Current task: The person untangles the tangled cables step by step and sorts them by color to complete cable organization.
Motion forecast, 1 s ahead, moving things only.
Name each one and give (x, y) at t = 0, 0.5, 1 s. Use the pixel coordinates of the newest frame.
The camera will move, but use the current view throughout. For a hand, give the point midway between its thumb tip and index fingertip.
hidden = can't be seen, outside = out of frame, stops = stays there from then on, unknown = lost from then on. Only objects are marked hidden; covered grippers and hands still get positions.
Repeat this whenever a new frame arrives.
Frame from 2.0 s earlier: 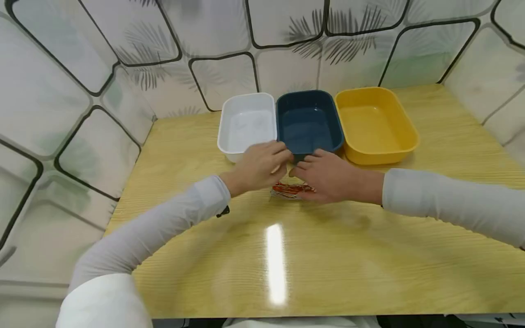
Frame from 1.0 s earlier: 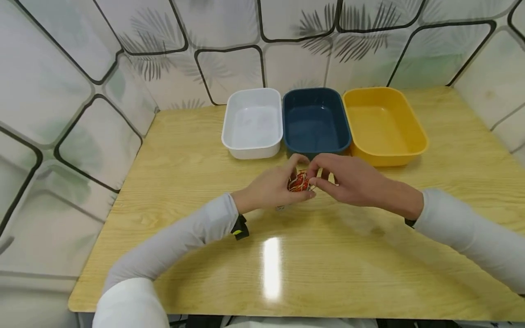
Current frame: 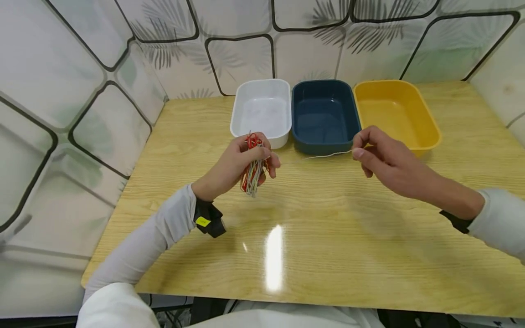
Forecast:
tangled bundle of colored cables: (253, 165) (242, 171) (223, 172)
gray cable: (330, 155) (336, 156) (351, 148)
left hand: (272, 155) (259, 161) (236, 165)
right hand: (355, 153) (361, 155) (390, 144)

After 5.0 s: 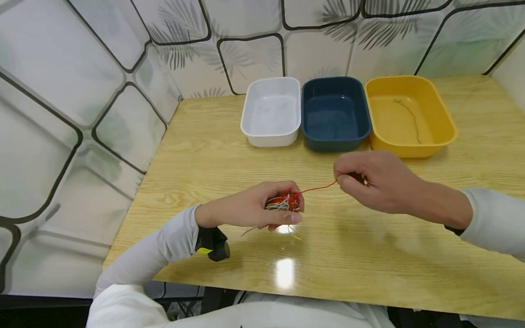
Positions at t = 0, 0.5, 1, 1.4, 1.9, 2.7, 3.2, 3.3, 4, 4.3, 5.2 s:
tangled bundle of colored cables: (282, 202) (275, 203) (268, 206) (263, 196) (247, 175) (280, 183) (277, 184) (277, 185) (276, 206) (269, 210) (277, 189)
red cable: (318, 188) (324, 185) (335, 184) (344, 180) (344, 170) (337, 229) (371, 216) (372, 218) (387, 235) (382, 238) (358, 224)
left hand: (298, 212) (290, 215) (289, 216) (285, 199) (270, 180) (292, 189) (293, 196) (293, 197) (293, 221) (280, 231) (292, 198)
right hand: (345, 182) (364, 177) (383, 175) (398, 171) (405, 167) (310, 203) (333, 202) (338, 204) (359, 227) (362, 235) (315, 200)

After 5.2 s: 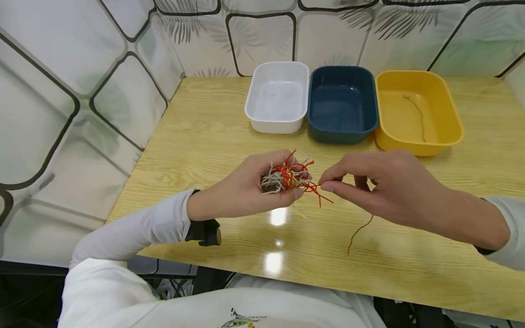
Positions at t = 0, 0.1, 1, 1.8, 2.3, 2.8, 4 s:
tangled bundle of colored cables: (285, 178) (288, 178) (295, 175) (303, 182) (299, 176) (295, 183) (276, 177)
red cable: (369, 220) (368, 220) (361, 219) (319, 223) (277, 217) (330, 209) (340, 193)
left hand: (301, 188) (302, 188) (309, 183) (316, 190) (313, 188) (306, 198) (288, 192)
right hand: (325, 192) (324, 190) (320, 191) (319, 197) (324, 194) (334, 203) (374, 197)

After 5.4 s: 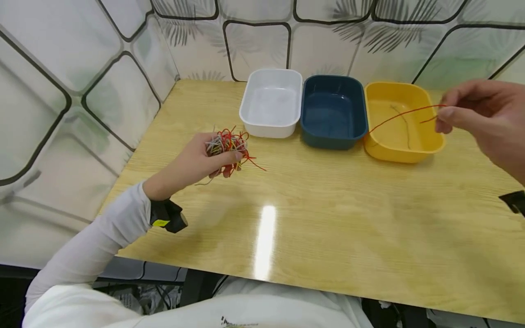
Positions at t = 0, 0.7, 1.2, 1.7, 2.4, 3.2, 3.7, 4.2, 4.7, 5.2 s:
tangled bundle of colored cables: (227, 146) (248, 142) (262, 142) (284, 154) (289, 160) (274, 151) (269, 154) (264, 154) (261, 157) (251, 148)
red cable: hidden (330, 120) (342, 108) stops
red cable: hidden hidden hidden hidden (318, 154) (336, 164) (341, 164) (346, 172) (354, 178) (378, 158)
left hand: (240, 156) (263, 152) (276, 150) (296, 162) (303, 166) (291, 158) (285, 163) (278, 167) (273, 172) (263, 163)

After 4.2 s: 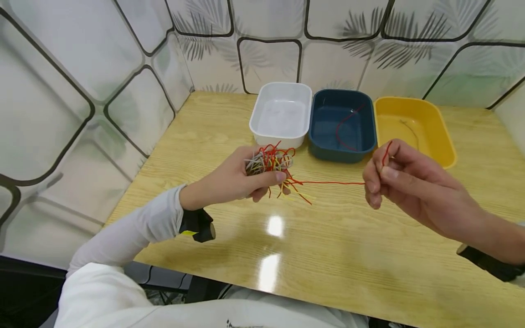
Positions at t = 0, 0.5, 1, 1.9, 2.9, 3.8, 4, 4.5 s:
tangled bundle of colored cables: (269, 163) (266, 165) (257, 157) (241, 156) (256, 170) (268, 168) (274, 168) (293, 180)
red cable: (345, 183) (348, 190) (369, 172) (399, 116) (341, 131) (352, 119) stops
left hand: (282, 176) (277, 180) (268, 171) (254, 169) (267, 182) (279, 182) (285, 182) (306, 194)
right hand: (384, 172) (395, 178) (430, 163) (447, 105) (339, 143) (338, 141) (324, 154) (304, 173)

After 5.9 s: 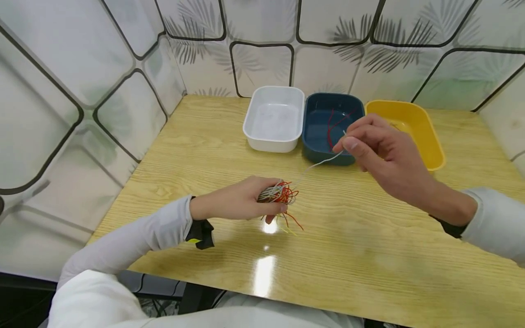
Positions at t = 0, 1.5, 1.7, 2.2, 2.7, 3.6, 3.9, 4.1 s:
tangled bundle of colored cables: (277, 194) (283, 186) (288, 170) (291, 152) (298, 146) (312, 131) stops
gray cable: hidden (445, 111) (420, 127) (396, 144) hidden hidden hidden hidden
left hand: (285, 207) (291, 195) (300, 178) (305, 151) (313, 145) (322, 136) stops

